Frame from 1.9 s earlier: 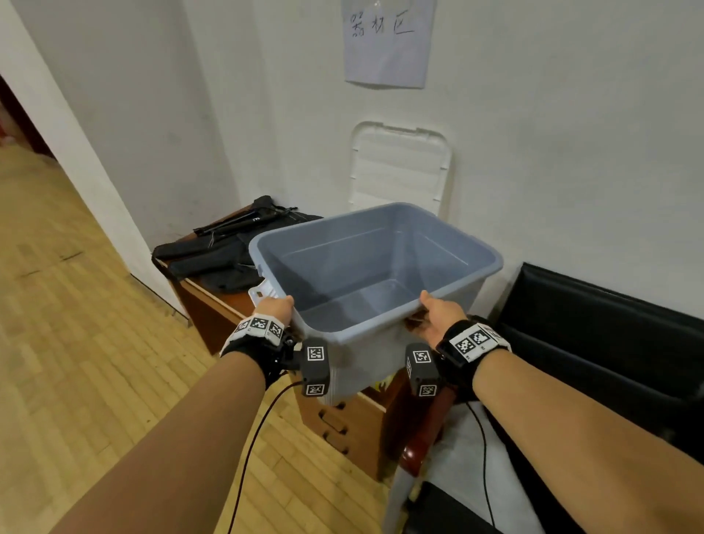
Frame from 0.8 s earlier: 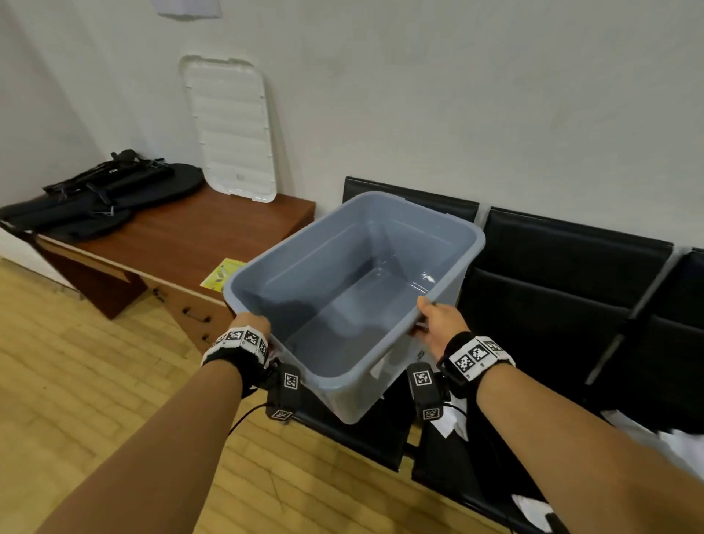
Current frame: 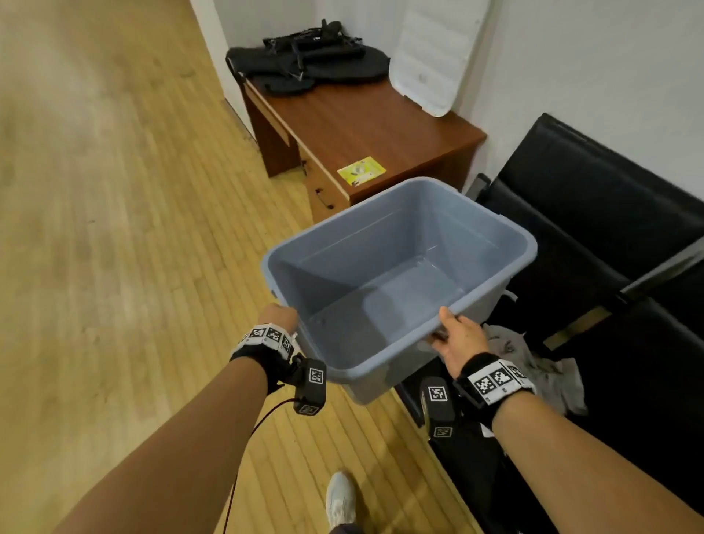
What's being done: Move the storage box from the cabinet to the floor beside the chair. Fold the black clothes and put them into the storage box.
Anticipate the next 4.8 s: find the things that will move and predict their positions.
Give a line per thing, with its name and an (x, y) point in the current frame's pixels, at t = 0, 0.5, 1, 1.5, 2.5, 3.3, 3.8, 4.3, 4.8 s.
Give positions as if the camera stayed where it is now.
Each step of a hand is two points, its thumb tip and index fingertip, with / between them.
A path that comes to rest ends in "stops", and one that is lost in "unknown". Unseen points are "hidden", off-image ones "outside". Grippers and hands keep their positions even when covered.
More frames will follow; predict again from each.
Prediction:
blue-gray plastic storage box: (394, 281) (305, 322) (279, 383) (297, 403) (315, 452) stops
left hand: (288, 315)/(289, 320) (237, 415)/(245, 438) (198, 495)/(204, 489) (228, 494)/(231, 494) (275, 458)/(277, 458) (500, 334)/(503, 338) (611, 447)/(611, 452) (587, 450)/(583, 429) (588, 448)/(588, 444)
right hand: (440, 311)/(435, 314) (338, 353)/(336, 360) (295, 424)/(296, 430) (328, 432)/(328, 436) (343, 408)/(339, 423) (570, 354)/(558, 360) (658, 491)/(654, 502) (617, 466)/(640, 460) (642, 481)/(641, 484)

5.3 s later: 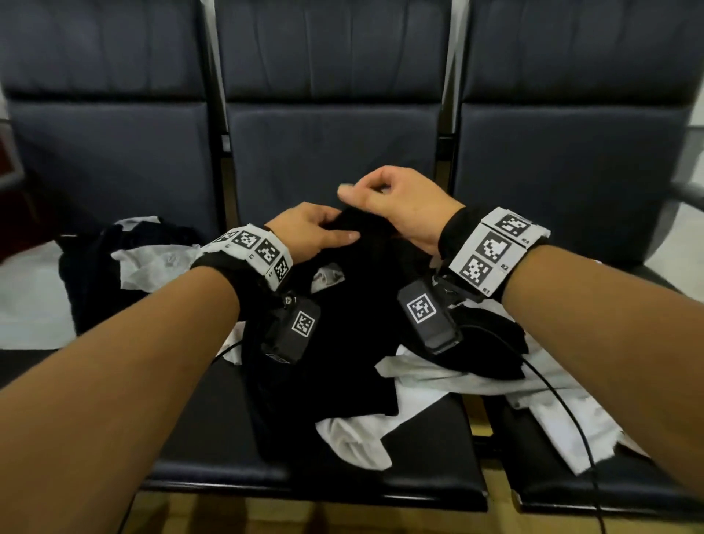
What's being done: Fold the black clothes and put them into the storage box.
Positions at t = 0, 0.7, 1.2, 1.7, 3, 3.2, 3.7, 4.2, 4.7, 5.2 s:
black shirt: (352, 297) (349, 277) (341, 308) (300, 302) (354, 309) (341, 332) (343, 336) (342, 299) (328, 343) (328, 348)
left hand: (357, 236)/(359, 232) (325, 153)/(327, 151) (232, 285)/(220, 272) (98, 79)/(86, 58) (317, 289)/(302, 296) (241, 248)/(229, 280) (143, 190)/(151, 204) (12, 4)/(9, 2) (46, 98)/(50, 96) (80, 182)/(76, 192)
right hand: (334, 194)/(351, 199) (428, 175)/(423, 128) (457, 90)/(469, 102) (446, 125)/(433, 93) (386, 159)/(374, 171) (409, 232)/(431, 231) (494, 217)/(500, 222) (580, 54)/(583, 58) (553, 122)/(574, 115) (560, 166)/(552, 172)

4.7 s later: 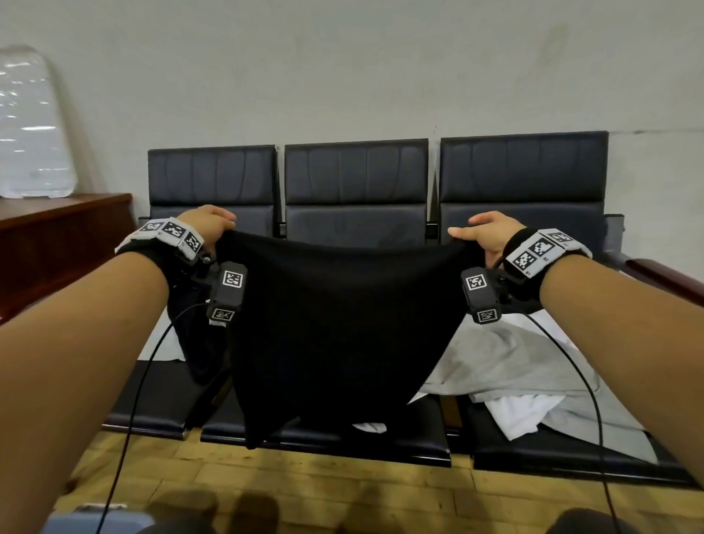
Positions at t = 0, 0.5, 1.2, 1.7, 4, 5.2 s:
black shirt: (347, 330) (347, 339) (342, 297) (342, 258) (345, 366) (341, 363)
left hand: (243, 225)/(242, 223) (243, 255)/(236, 259) (265, 224)/(261, 233) (251, 227)/(253, 234) (270, 291)/(270, 286) (252, 296)/(252, 294)
right hand: (440, 230)/(461, 224) (460, 246)/(459, 249) (420, 217)/(425, 217) (428, 223)/(430, 222) (399, 292)/(399, 288) (394, 285)/(400, 290)

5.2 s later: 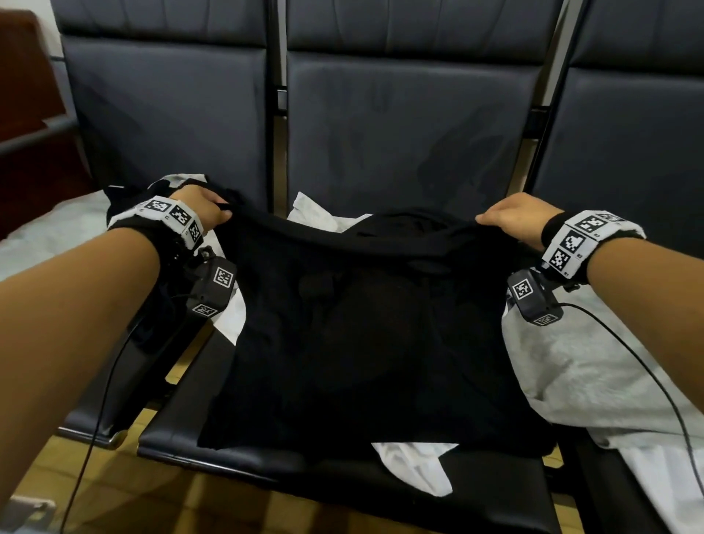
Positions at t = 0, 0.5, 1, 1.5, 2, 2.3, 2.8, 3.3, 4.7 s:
black shirt: (368, 336) (371, 346) (384, 435) (388, 447) (367, 415) (356, 407) (380, 419) (502, 394) (486, 349)
left hand: (227, 214)/(228, 209) (216, 219)/(219, 211) (194, 388)/(208, 388) (230, 404)/(239, 391) (256, 361)/(218, 355) (260, 369)/(232, 359) (290, 291)/(294, 307) (512, 317)/(507, 321) (451, 238)/(449, 243)
right hand: (473, 218)/(477, 225) (509, 226)/(509, 220) (545, 412)/(547, 408) (528, 427)/(524, 403) (428, 412)/(436, 405) (368, 410)/(376, 369) (394, 347)/(392, 350) (528, 306)/(484, 340) (549, 292)/(480, 313)

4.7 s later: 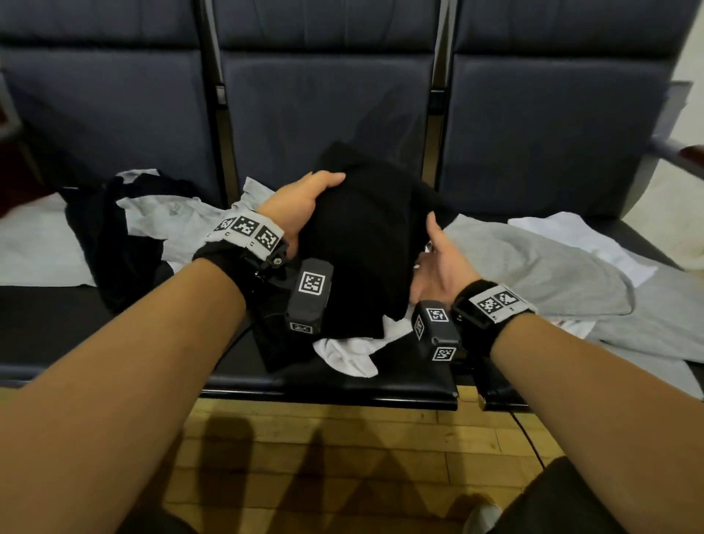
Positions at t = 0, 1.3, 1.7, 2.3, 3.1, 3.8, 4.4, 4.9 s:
black shirt: (365, 242) outside outside outside outside hidden hidden hidden
black shirt: (356, 210) (356, 210) (356, 210) (356, 210) (356, 210) (356, 210) (314, 245) (290, 240)
left hand: (343, 178)/(350, 186) outside outside outside outside (218, 254)/(217, 256) (261, 248)/(257, 252) (256, 181)/(253, 176)
right hand: (424, 215)/(387, 243) outside outside/(1, 490) (17, 492)/(55, 455) outside (293, 238)/(303, 236) (314, 239)/(317, 237) (300, 205)/(298, 171)

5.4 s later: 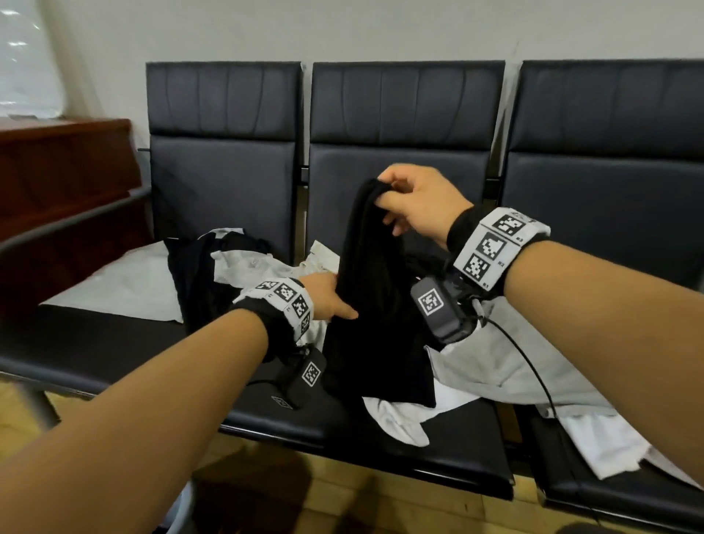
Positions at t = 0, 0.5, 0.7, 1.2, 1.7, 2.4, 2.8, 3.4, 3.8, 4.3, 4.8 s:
black shirt: (376, 281) (387, 195) (398, 138) (391, 297) (383, 312) (380, 307) (370, 368) (379, 370) (379, 362) (370, 367) (357, 332)
left hand: (358, 314)/(346, 303) (313, 162)/(315, 161) (308, 72)/(310, 70) (289, 214)/(279, 220) (287, 211)/(290, 205) (336, 265)/(335, 256) (294, 333)/(292, 337) (284, 350)/(273, 342) (281, 330)/(278, 331) (284, 294)/(291, 297) (249, 234)/(257, 232)
right hand: (374, 199)/(374, 197) (468, 127)/(476, 114) (504, 40)/(506, 29) (521, 120)/(538, 123) (488, 188)/(499, 194) (403, 288)/(412, 280) (377, 334)/(385, 334) (369, 280)/(386, 271) (385, 262)/(388, 253) (409, 262)/(418, 244) (444, 245)/(448, 243)

